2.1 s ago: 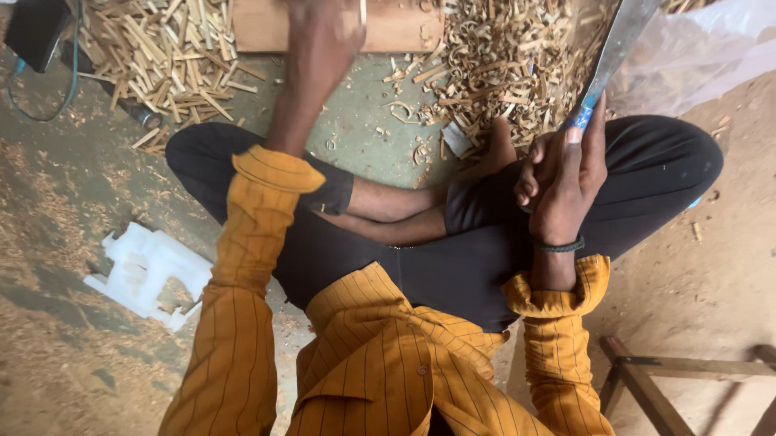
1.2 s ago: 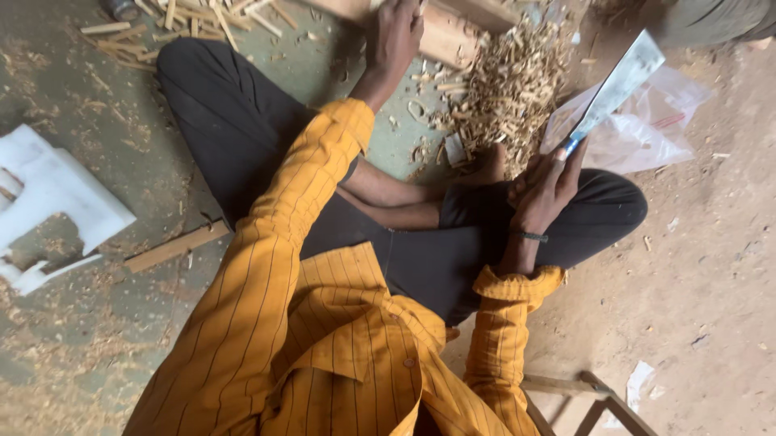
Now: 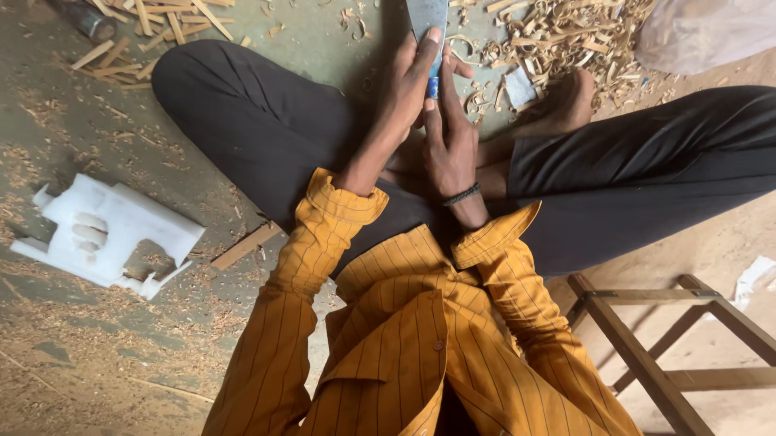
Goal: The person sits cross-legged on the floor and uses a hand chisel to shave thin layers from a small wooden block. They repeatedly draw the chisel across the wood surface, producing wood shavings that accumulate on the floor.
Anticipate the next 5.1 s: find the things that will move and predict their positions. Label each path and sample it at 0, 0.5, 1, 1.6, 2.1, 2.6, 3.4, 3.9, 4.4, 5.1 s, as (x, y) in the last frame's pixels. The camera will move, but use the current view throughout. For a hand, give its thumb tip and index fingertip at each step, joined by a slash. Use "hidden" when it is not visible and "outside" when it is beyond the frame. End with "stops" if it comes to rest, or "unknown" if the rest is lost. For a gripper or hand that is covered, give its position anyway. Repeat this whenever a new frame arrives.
metal scraper chisel with blue-banded handle: (430, 51) (431, 57) (430, 57) (429, 53) (440, 16) (431, 42) outside (514, 38) (458, 49) (444, 28)
left hand: (433, 32)/(445, 51) (436, 38)/(444, 56) (435, 36)/(447, 55) (438, 29)/(439, 53) outside (433, 30)/(445, 44) outside unknown
right hand: (431, 101)/(451, 60) (432, 110)/(447, 71) (432, 106)/(448, 66) (429, 107)/(447, 64) (437, 64)/(454, 20) (431, 97)/(448, 54) (445, 49)/(456, 6) (505, 103)/(515, 68) (458, 104)/(480, 57) (441, 76)/(463, 28)

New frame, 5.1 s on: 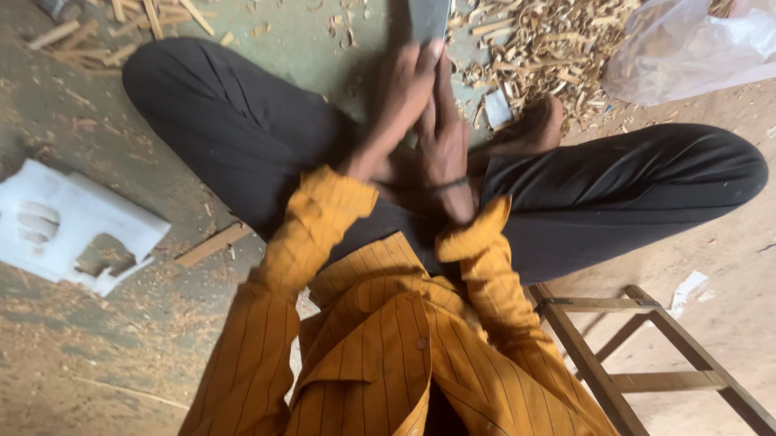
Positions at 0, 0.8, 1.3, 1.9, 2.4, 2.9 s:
metal scraper chisel with blue-banded handle: (429, 44) (441, 51) (525, 79) (440, 55) (427, 52) (428, 56)
left hand: (437, 35)/(431, 46) (439, 41)/(441, 63) unknown
right hand: (425, 91)/(448, 47) (437, 112)/(455, 73) (498, 132)/(514, 94) (433, 109)/(461, 66) (422, 107)/(441, 57) (422, 113)/(442, 67)

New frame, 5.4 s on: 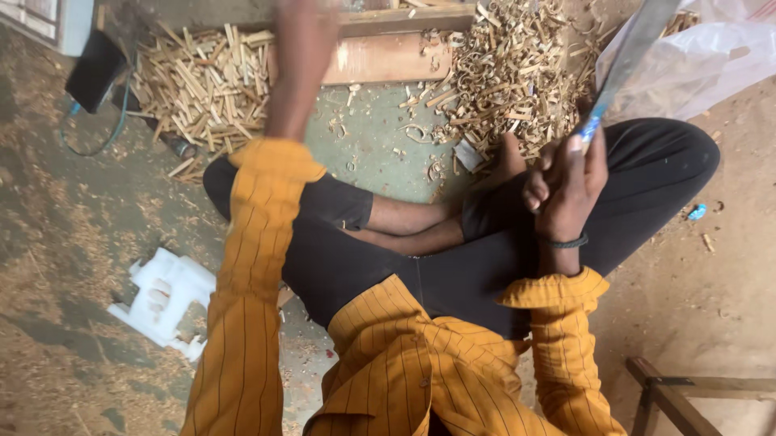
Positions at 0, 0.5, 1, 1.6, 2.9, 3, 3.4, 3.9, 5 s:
metal scraper chisel with blue-banded handle: (610, 87) (598, 94) (603, 86) (594, 70) (396, 89) (392, 86) (470, 128) (403, 130) (426, 99)
small thin wooden strip: hidden hidden hidden (376, 38) hidden hidden (377, 46) (376, 55) (376, 55)
right hand: (579, 140)/(585, 103) (567, 148)/(569, 117) (573, 139)/(574, 108) (545, 139)/(562, 104) (394, 145)/(408, 109) (393, 140)/(408, 105) (462, 175)/(459, 158) (411, 176)/(423, 137) (428, 152)/(431, 127)

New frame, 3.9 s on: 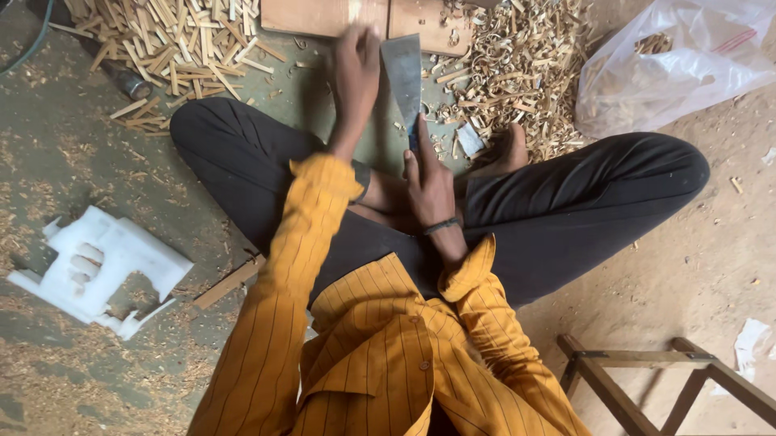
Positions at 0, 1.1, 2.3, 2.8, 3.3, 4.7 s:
metal scraper chisel with blue-banded handle: (409, 104) (434, 75) (571, 95) (564, 106) (566, 98) (401, 105)
left hand: (378, 37)/(375, 43) (382, 25)/(376, 37) outside unknown
right hand: (410, 154)/(428, 115) (429, 131)/(432, 106) (537, 143)/(543, 117) (539, 151)/(533, 125) (539, 144)/(532, 133) (402, 157)/(419, 118)

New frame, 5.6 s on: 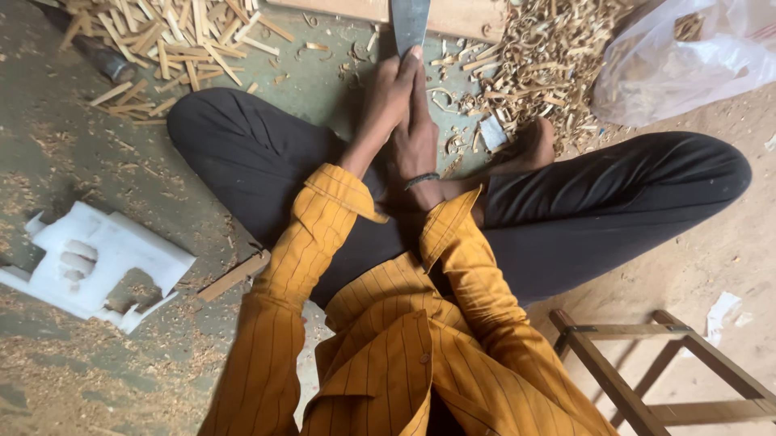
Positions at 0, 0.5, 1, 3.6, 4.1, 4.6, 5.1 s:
metal scraper chisel with blue-banded handle: (409, 46) (487, 100) (442, 94) (651, 92) (654, 90) (662, 78) (633, 57)
left hand: (417, 51)/(420, 75) outside outside/(386, 6) unknown
right hand: (398, 103)/(426, 75) (474, 148)/(482, 119) (437, 144)/(456, 108) (634, 146)/(606, 108) (634, 140)/(606, 105) (631, 129)/(620, 93) (569, 130)/(590, 92)

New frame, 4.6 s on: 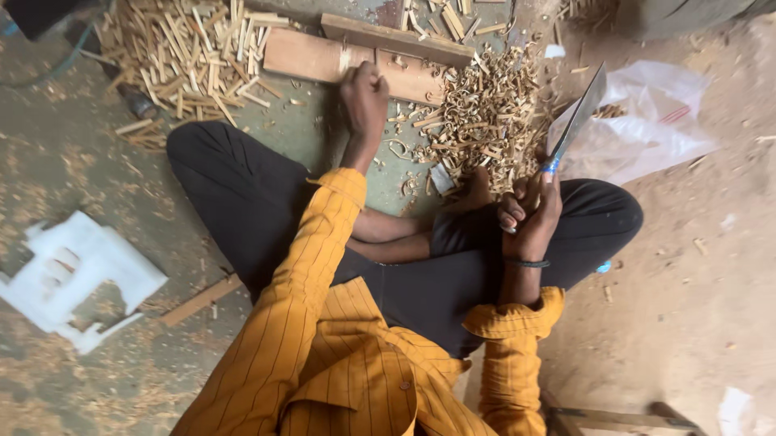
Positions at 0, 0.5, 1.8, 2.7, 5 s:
metal scraper chisel with blue-banded handle: (569, 136) (546, 122) (391, 115) (382, 113) (513, 141)
left hand: (382, 79)/(381, 70) (381, 74)/(381, 69) (390, 116)/(394, 142) (386, 106)/(384, 136) outside
right hand: (550, 175)/(543, 150) (505, 179)/(520, 150) (389, 164)/(401, 139) (381, 148)/(396, 124) (511, 180)/(477, 170)

